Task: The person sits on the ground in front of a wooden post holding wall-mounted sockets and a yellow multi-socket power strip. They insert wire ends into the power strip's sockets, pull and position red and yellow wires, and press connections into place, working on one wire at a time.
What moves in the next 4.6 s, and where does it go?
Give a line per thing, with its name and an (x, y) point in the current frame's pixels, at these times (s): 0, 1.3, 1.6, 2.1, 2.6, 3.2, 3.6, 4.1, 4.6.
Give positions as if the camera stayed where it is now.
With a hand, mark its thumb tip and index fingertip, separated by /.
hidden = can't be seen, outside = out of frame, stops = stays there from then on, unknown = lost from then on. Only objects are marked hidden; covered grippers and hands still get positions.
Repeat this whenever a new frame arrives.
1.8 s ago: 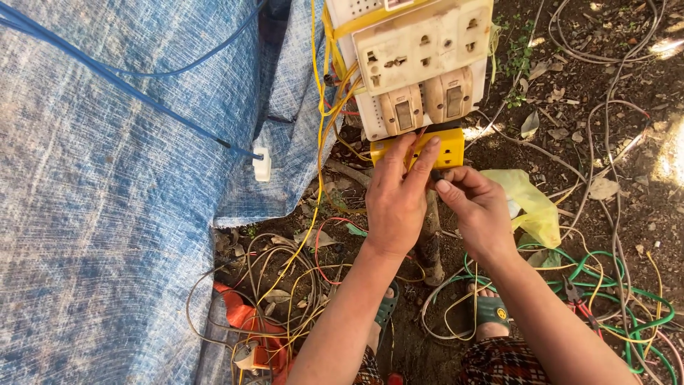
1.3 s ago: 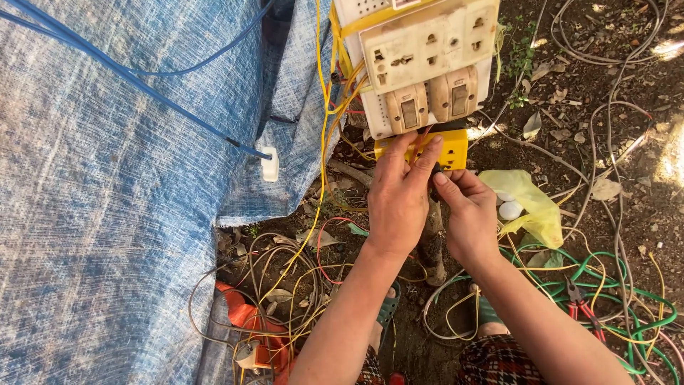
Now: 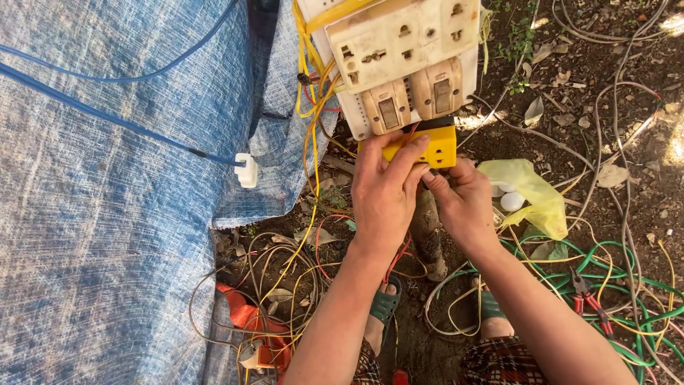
long black rubber strap: (431, 173) (456, 148) hidden hidden hidden hidden hidden hidden (425, 174)
left hand: (424, 167)/(422, 136) (425, 168)/(422, 135) (425, 166)/(424, 136) (425, 168)/(423, 137) (425, 166)/(427, 137) (419, 173)/(416, 140) (419, 169)/(408, 140) (384, 166)/(344, 144) (379, 158)/(374, 137)
right hand: (423, 174)/(425, 162) (458, 147)/(456, 153) (443, 107)/(437, 100) (423, 103)/(416, 96) (427, 113)/(418, 107) (434, 102)/(417, 107) (451, 98)/(432, 101) (430, 163)/(430, 138) (430, 152)/(427, 131)

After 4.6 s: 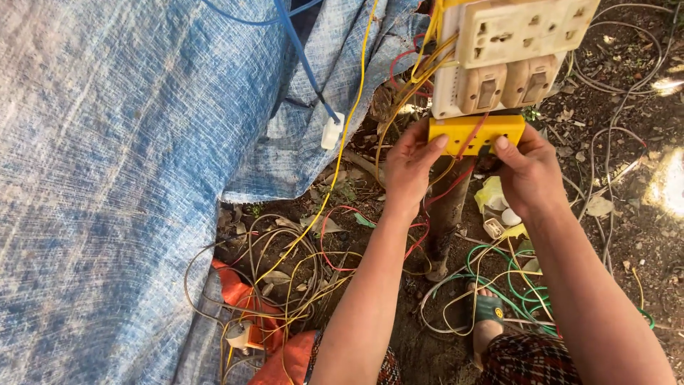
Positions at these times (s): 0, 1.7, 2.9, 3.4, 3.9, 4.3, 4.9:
long black rubber strap: (486, 160) (490, 145) hidden hidden hidden (485, 162) (483, 160)
thin red wire: (324, 227) (324, 227) (324, 227) (324, 227) (324, 227) (319, 194) (284, 195)
left hand: (443, 141)/(437, 122) (476, 152)/(430, 115) (317, 354)/(311, 338) (340, 297)/(334, 286) (384, 240)/(382, 237) (305, 222)/(308, 217) (279, 241)/(279, 234)

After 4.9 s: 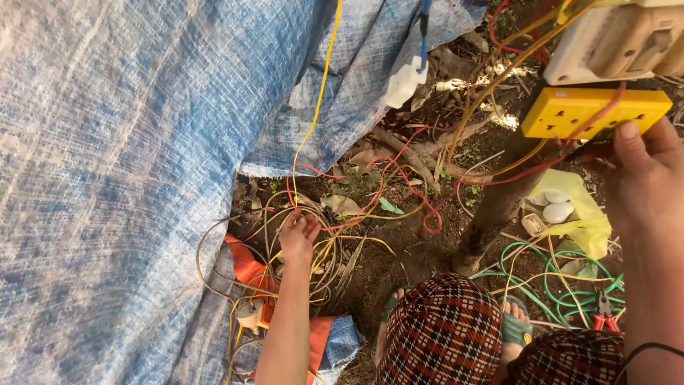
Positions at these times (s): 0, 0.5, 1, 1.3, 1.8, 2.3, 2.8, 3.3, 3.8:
yellow power strip: (595, 113) (588, 117) (615, 132) (620, 137) (601, 127) (580, 118) (596, 121) (567, 120) (574, 122)
long black rubber strap: (588, 145) (588, 154) (606, 167) (606, 169) (617, 166) (630, 161) (647, 155) (575, 163) hidden
small black rubber piece: hidden hidden (331, 215) (330, 213) (352, 205) (557, 200) (586, 161) (610, 158) (611, 161)
thin red wire: (305, 171) (312, 191) stops
left hand: (300, 222)/(301, 214) (305, 249)/(305, 245) (328, 220)/(329, 220) (332, 219)/(328, 227) (356, 206)/(356, 205) (543, 200)/(550, 190) (601, 162)/(600, 149) (606, 159)/(602, 145) (614, 162)/(613, 150)
right hand: (626, 122)/(613, 106) (624, 137)/(603, 140) (642, 161)/(625, 161) (651, 152)/(627, 148) (626, 136)/(613, 115) (614, 131)/(607, 115) (654, 162)/(668, 140) (586, 142)/(565, 147) (595, 90)/(583, 95)

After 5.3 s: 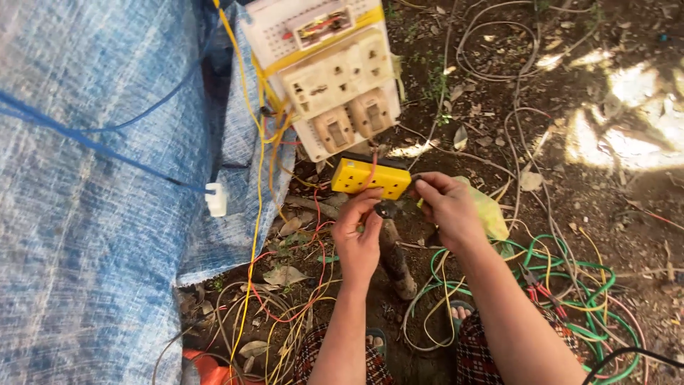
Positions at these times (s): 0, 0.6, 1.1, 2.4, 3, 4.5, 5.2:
yellow power strip: (371, 178) (373, 186) (368, 191) (344, 176) (340, 166) hidden (359, 181)
long black rubber strap: (415, 184) (423, 214) (418, 186) hidden hidden hidden hidden
left hand: (379, 211)/(378, 202) (381, 222)/(381, 215) (367, 261)/(362, 234) (355, 189)/(295, 172) (355, 183)/(305, 170) (302, 204)/(299, 204) (333, 248)/(318, 226)
right hand: (419, 184)/(413, 181) (426, 178)/(414, 169) (400, 187)/(400, 172) (367, 163)/(371, 145) (607, 353)/(611, 361) outside outside

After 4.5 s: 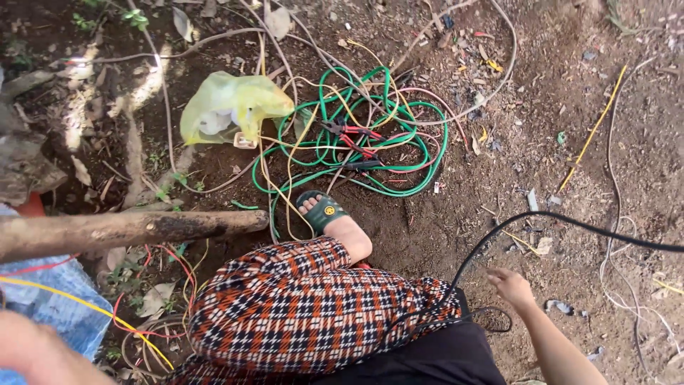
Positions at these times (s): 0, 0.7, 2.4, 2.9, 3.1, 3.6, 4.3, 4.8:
short yellow wire: (594, 128) (594, 128) hidden (245, 196) (181, 224) outside (174, 89) (111, 165)
left hand: outside/(1, 295) (40, 331)/outside (255, 261)/(254, 263) (92, 360)/(93, 324) outside outside outside outside
right hand: (482, 272)/(485, 266) (563, 316)/(567, 308) (571, 134)/(560, 113) (100, 354)/(78, 338) outside outside outside outside

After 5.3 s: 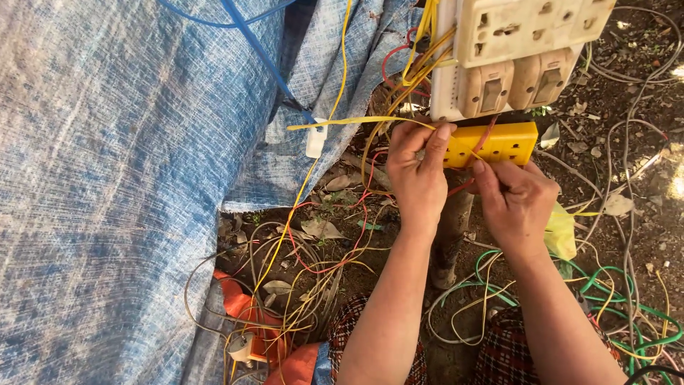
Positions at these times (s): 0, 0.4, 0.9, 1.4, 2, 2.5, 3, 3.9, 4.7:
left hand: (445, 130)/(446, 127) (416, 115)/(421, 115) (416, 101)/(426, 107) (419, 103)/(428, 109) (448, 101)/(457, 94) (446, 100)/(458, 99) (457, 96)/(468, 95) (449, 97)/(458, 91) (426, 127)/(398, 113)
right hand: (478, 162)/(478, 172) (483, 160)/(481, 166) (491, 167)/(493, 176) (494, 176)/(494, 176) (505, 168)/(498, 159) (517, 110)/(508, 101) (519, 53)/(512, 43) (513, 57)/(507, 50) (491, 155)/(499, 143)

